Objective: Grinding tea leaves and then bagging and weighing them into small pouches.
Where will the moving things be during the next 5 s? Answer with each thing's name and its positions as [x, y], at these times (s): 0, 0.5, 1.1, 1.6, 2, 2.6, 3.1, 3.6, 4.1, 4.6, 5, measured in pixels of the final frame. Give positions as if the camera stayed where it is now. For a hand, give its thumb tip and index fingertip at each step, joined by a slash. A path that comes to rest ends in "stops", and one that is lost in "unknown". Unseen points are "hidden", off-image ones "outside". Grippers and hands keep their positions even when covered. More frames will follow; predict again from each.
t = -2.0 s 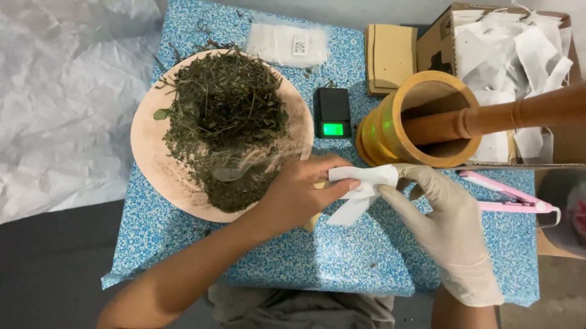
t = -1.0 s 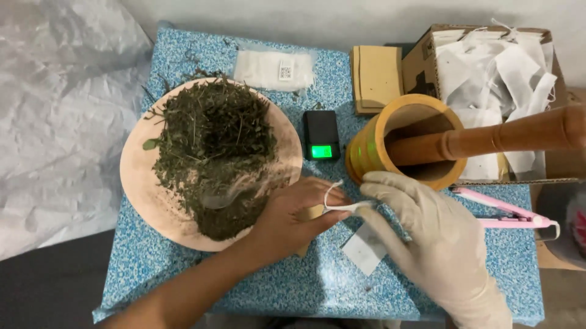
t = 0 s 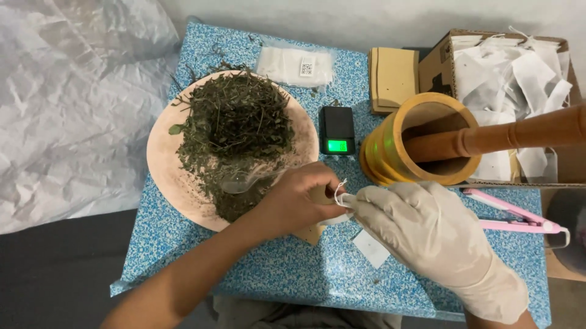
white drawstring tea pouch: [346, 203] [347, 208] [288, 156] [209, 121] [204, 123] [206, 125] [258, 143] [278, 153] [280, 159] [274, 154] [207, 127]
clear plastic spoon: [255, 179] [255, 179] [254, 174] [253, 171] [291, 179] [244, 202] [286, 172] [291, 163] [271, 161] [276, 159] [275, 172]
left hand: [348, 209]/[335, 202] [352, 217]/[341, 209] [307, 166]/[303, 149] [238, 115]/[221, 124] [232, 116]/[217, 124] [235, 117]/[215, 122] [270, 147]/[257, 144] [278, 164]/[275, 147] [270, 165]/[278, 155] [288, 163]/[279, 143] [223, 112]/[224, 116]
right hand: [370, 219]/[352, 199] [365, 225]/[356, 203] [288, 180]/[288, 166] [269, 169]/[277, 169] [300, 169]/[320, 172] [266, 195]/[248, 186] [321, 176]/[314, 154] [323, 162]/[322, 151] [302, 147]/[318, 150] [359, 132]/[354, 158] [292, 158]/[317, 159]

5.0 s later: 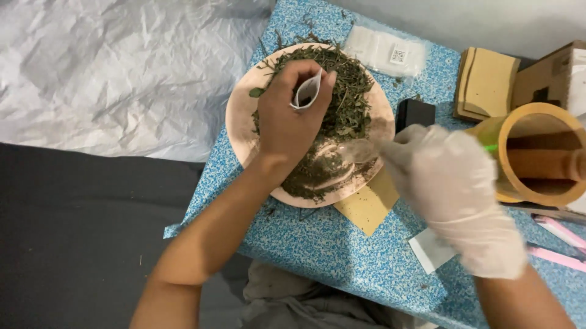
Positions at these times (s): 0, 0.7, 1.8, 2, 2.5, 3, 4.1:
white drawstring tea pouch: [308, 90] [289, 78] [348, 123] [351, 128] [335, 108] [333, 111] [425, 104]
clear plastic spoon: [368, 150] [317, 171] [379, 125] [368, 121] [396, 107] [322, 163] [322, 163]
left hand: [332, 78]/[325, 83] [310, 66]/[304, 68] [342, 132]/[350, 112] [353, 136]/[352, 115] [347, 113]/[345, 100] [362, 108]/[386, 113] [433, 97]/[439, 76]
right hand: [377, 140]/[399, 147] [325, 172]/[327, 159] [385, 125]/[387, 118] [372, 117]/[403, 142] [434, 89]/[436, 117] [359, 159]/[373, 107] [408, 212]/[412, 188]

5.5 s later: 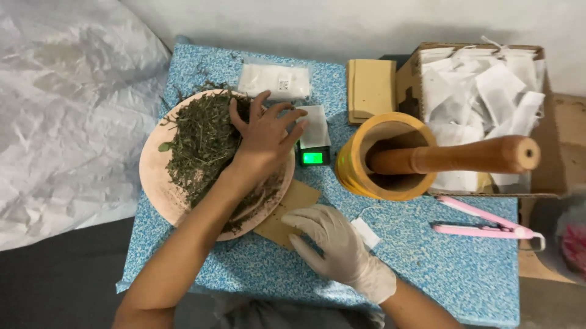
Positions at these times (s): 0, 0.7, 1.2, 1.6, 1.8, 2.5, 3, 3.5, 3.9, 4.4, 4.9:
white drawstring tea pouch: [314, 126] [316, 131] [320, 120] [381, 215] [404, 236] [498, 113] [498, 113] [498, 113] hidden hidden hidden
white drawstring tea pouch: [365, 233] [365, 233] [365, 233] [365, 233] [365, 233] [365, 233] [365, 233] [330, 236] [303, 224] [292, 254] [293, 255]
left hand: [304, 124]/[306, 118] [307, 119]/[305, 122] [312, 145]/[317, 124] [371, 220]/[383, 197] [396, 232]/[407, 218] [255, 191]/[257, 165] [241, 198]/[245, 179] [329, 254]/[329, 217] [295, 227]/[294, 224] [292, 254]/[292, 249] [283, 282]/[287, 248]
right hand: [290, 235]/[284, 217] [303, 217]/[299, 200] [345, 224]/[342, 211] [399, 219]/[402, 209] [427, 236]/[429, 229] outside/[582, 135] [356, 250]/[373, 239] [342, 243]/[350, 238] [310, 235]/[305, 218] [295, 260]/[296, 257] [293, 267]/[296, 259]

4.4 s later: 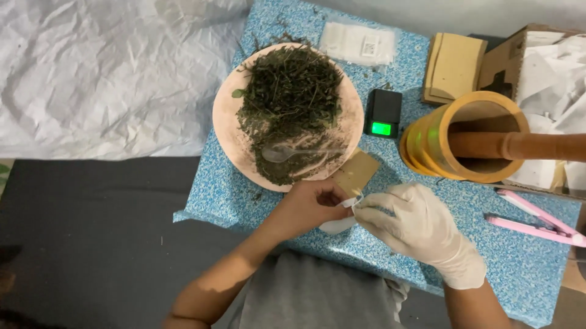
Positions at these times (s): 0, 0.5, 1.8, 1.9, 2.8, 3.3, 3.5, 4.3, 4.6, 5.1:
white drawstring tea pouch: [342, 216] [341, 217] [204, 193] [200, 192] [206, 183] [254, 188] [281, 179] [280, 165] [293, 163] [297, 165]
clear plastic spoon: [299, 152] [299, 152] [281, 150] [284, 151] [300, 172] [332, 139] [328, 144] [324, 154] [329, 162] [328, 170]
left hand: [357, 211]/[353, 208] [352, 233]/[352, 205] [235, 179]/[226, 183] [232, 178]/[224, 183] [238, 170]/[229, 174] [268, 180]/[262, 173] [288, 179]/[278, 167] [292, 169]/[282, 150] [300, 168]/[295, 146] [298, 165]/[299, 148]
right hand: [357, 218]/[358, 216] [355, 223]/[357, 217] [291, 151]/[287, 147] [299, 152]/[294, 147] [320, 172]/[309, 175] [355, 150]/[344, 139] [345, 154]/[343, 146] [340, 164]/[333, 156] [351, 170]/[345, 161] [354, 171]/[351, 172]

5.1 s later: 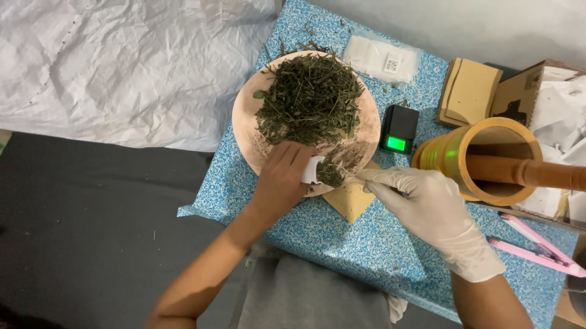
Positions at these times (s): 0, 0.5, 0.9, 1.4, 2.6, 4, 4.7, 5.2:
white drawstring tea pouch: [312, 170] [313, 169] [327, 174] [337, 176] [264, 176] [293, 177] [290, 178] [279, 171]
clear plastic spoon: [344, 177] [341, 172] [343, 171] [357, 173] [322, 154] [322, 177] [320, 173] [331, 158]
left hand: [312, 171]/[316, 153] [308, 174]/[316, 153] [328, 178]/[336, 155] [344, 177]/[347, 162] [282, 170]/[277, 161] [295, 183]/[296, 167] [296, 191]/[292, 168] [297, 177]/[280, 161]
right hand: [372, 181]/[368, 182] [364, 178]/[352, 171] [356, 171]/[350, 167] [420, 176]/[439, 188] [342, 164]/[330, 158] [337, 181]/[329, 173] [337, 173]/[329, 167] [344, 160]/[336, 152]

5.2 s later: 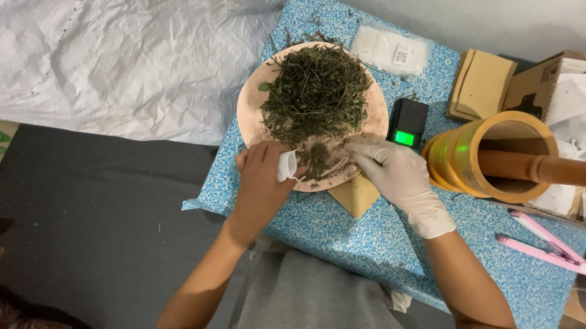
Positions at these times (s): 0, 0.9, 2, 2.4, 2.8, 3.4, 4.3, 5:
white drawstring tea pouch: [287, 165] [285, 167] [336, 161] [316, 149] [295, 155] [390, 165] [408, 116] [411, 116]
clear plastic spoon: [341, 153] [345, 154] [369, 140] [376, 136] hidden hidden hidden hidden
left hand: [306, 171]/[289, 155] [305, 163]/[292, 155] [348, 172]/[353, 148] [328, 157]/[331, 139] [300, 133]/[333, 123] [406, 146]/[404, 140] [413, 191]/[409, 195] [413, 101]/[397, 95]
right hand: [354, 154]/[346, 146] [369, 161]/[362, 156] [389, 153]/[380, 168] [426, 167]/[419, 170] [342, 168]/[341, 148] [418, 204]/[421, 191] [387, 186]/[419, 154] [393, 180]/[428, 151]

